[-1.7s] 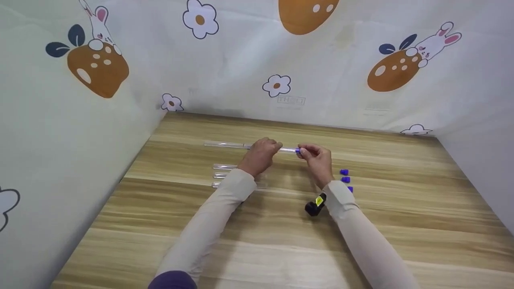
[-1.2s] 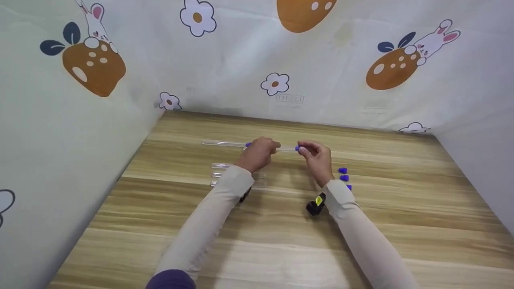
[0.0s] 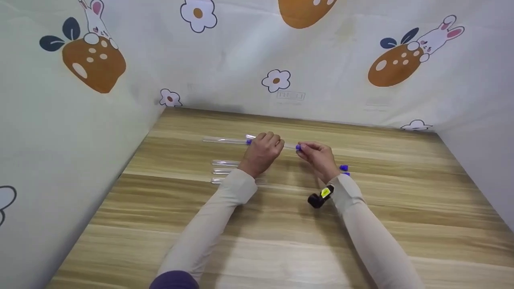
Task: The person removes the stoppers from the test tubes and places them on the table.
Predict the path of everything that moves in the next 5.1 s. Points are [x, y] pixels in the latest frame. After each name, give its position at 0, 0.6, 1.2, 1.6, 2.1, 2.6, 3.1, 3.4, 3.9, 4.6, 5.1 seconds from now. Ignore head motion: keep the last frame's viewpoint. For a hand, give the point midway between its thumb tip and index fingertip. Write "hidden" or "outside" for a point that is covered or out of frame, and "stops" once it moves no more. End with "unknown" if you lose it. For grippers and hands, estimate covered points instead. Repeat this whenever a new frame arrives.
clear glass test tube: [272, 142] [271, 142] [270, 142] [267, 142] [256, 140] [247, 140] [243, 141] [242, 142] [242, 146] [242, 153] [241, 155]
blue stopper: [299, 147] [299, 147] [304, 147] [311, 146] [322, 145] [333, 146] [342, 149] [345, 152] [345, 158] [343, 162] [342, 162]
left hand: [275, 143] [275, 143] [273, 143] [268, 141] [257, 139] [248, 140] [244, 141] [244, 142] [244, 147] [244, 152] [243, 153]
right hand: [297, 147] [297, 147] [303, 147] [311, 146] [321, 145] [332, 147] [340, 150] [343, 152] [341, 157] [339, 161] [338, 161]

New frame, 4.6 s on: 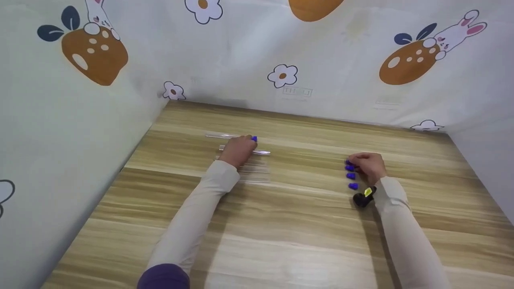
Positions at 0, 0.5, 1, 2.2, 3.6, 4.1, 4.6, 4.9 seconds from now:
left hand: [247, 149] [247, 150] [246, 152] [245, 131] [233, 131] stops
right hand: [344, 161] [343, 161] [345, 160] [335, 133] [300, 133] [295, 134] [291, 133] [290, 134]

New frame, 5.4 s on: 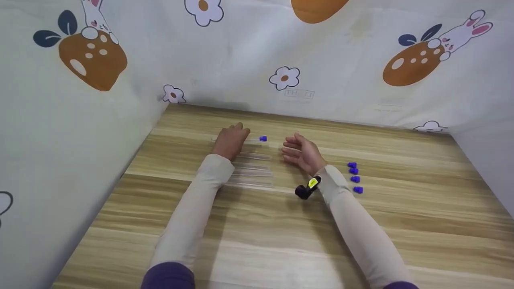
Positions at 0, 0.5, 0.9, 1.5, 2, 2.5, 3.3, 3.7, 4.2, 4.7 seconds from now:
clear glass test tube: [237, 139] [253, 142] [266, 144] [273, 145] [277, 146] [279, 147] [277, 149] [277, 148] [279, 146] [272, 143]
blue stopper: [263, 139] [280, 144] [294, 146] [301, 148] [304, 151] [305, 151] [303, 152] [304, 152] [307, 150] [313, 149]
left hand: [239, 139] [255, 141] [267, 145] [274, 146] [278, 147] [278, 147] [276, 150] [278, 148] [281, 146] [273, 143]
right hand: [288, 139] [288, 144] [297, 143] [300, 144] [302, 148] [303, 149] [302, 151] [301, 151] [303, 148] [311, 146]

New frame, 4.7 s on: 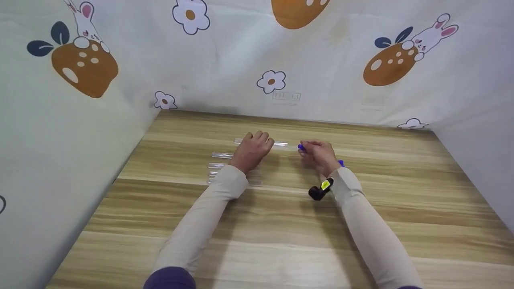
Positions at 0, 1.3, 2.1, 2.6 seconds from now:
clear glass test tube: [261, 143] [243, 140] [240, 141] [238, 146]
blue stopper: [301, 148] [332, 145] [338, 151] [337, 154]
left hand: [262, 143] [244, 141] [243, 142] [240, 147]
right hand: [299, 145] [330, 144] [335, 148] [335, 153]

